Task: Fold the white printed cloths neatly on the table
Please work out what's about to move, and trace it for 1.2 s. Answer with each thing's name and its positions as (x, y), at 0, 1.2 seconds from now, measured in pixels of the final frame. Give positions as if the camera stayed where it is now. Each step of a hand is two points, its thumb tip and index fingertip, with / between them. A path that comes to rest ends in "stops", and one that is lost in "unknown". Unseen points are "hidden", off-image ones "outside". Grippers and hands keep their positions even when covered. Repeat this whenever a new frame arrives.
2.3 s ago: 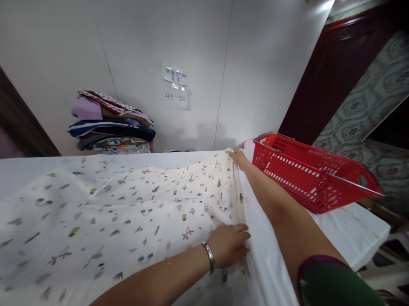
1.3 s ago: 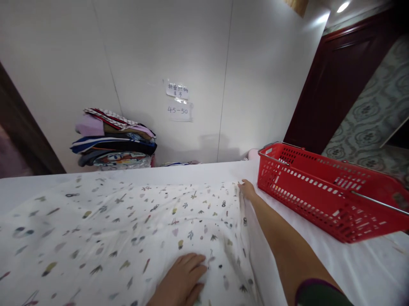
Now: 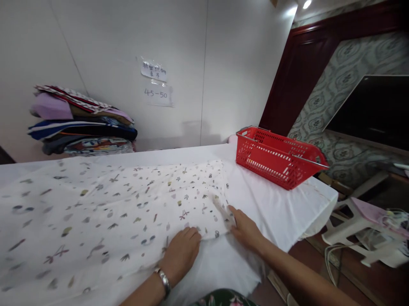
right hand: (235, 226)/(230, 206) (248, 229)/(243, 205)

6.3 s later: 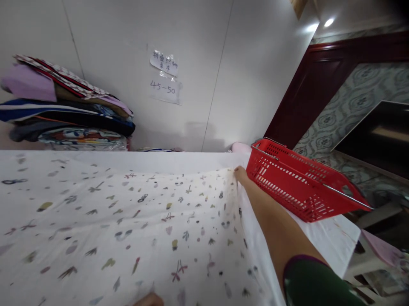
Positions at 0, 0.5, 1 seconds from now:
white printed cloth: (131, 234) (127, 233) (113, 236)
right hand: (231, 171)/(234, 170) (229, 172)/(230, 172) (235, 208)/(234, 210)

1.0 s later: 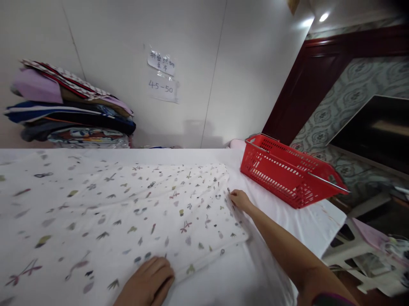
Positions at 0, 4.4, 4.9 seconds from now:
white printed cloth: (121, 221) (142, 213) (140, 216)
right hand: (230, 197)/(230, 199) (226, 175)/(230, 176) (227, 174)/(230, 174)

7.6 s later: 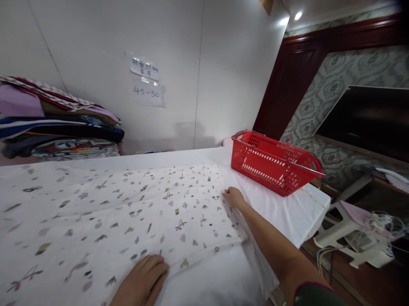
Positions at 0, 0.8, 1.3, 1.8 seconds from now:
white printed cloth: (125, 223) (97, 242) (93, 239) (102, 237)
left hand: (167, 276)/(171, 268) (134, 253)/(141, 254) (136, 255)/(143, 255) (136, 259)/(140, 256)
right hand: (225, 194)/(226, 195) (212, 186)/(210, 181) (180, 172)/(180, 170) (190, 173)/(192, 170)

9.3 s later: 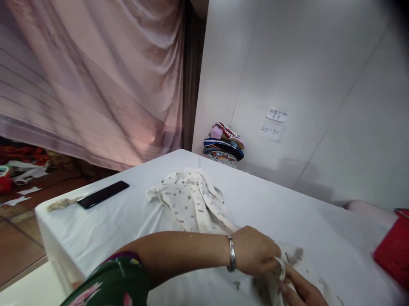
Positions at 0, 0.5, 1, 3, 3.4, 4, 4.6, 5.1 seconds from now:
white printed cloth: (211, 217) (236, 258) (238, 236) (237, 245) (238, 244) (229, 242) (224, 244) (223, 242)
left hand: (279, 269)/(273, 265) (234, 258)/(233, 251) (209, 177)/(207, 177) (180, 238)/(184, 238) (183, 236)/(187, 238) (183, 195)/(188, 191) (176, 198)/(182, 199) (187, 215)/(191, 217)

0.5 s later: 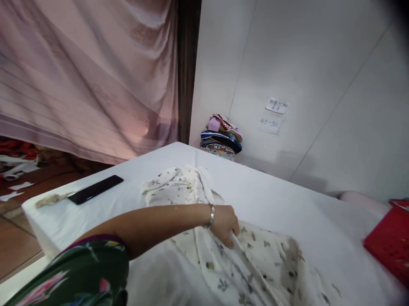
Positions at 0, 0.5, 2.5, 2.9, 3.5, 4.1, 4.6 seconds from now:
white printed cloth: (233, 251) (236, 229) (235, 237) (236, 236) (226, 236) (221, 237) (221, 235)
left hand: (231, 250)/(231, 243) (206, 171)/(204, 171) (177, 232)/(182, 232) (180, 230)/(184, 231) (179, 190)/(184, 185) (172, 192)/(179, 194) (184, 209)/(189, 211)

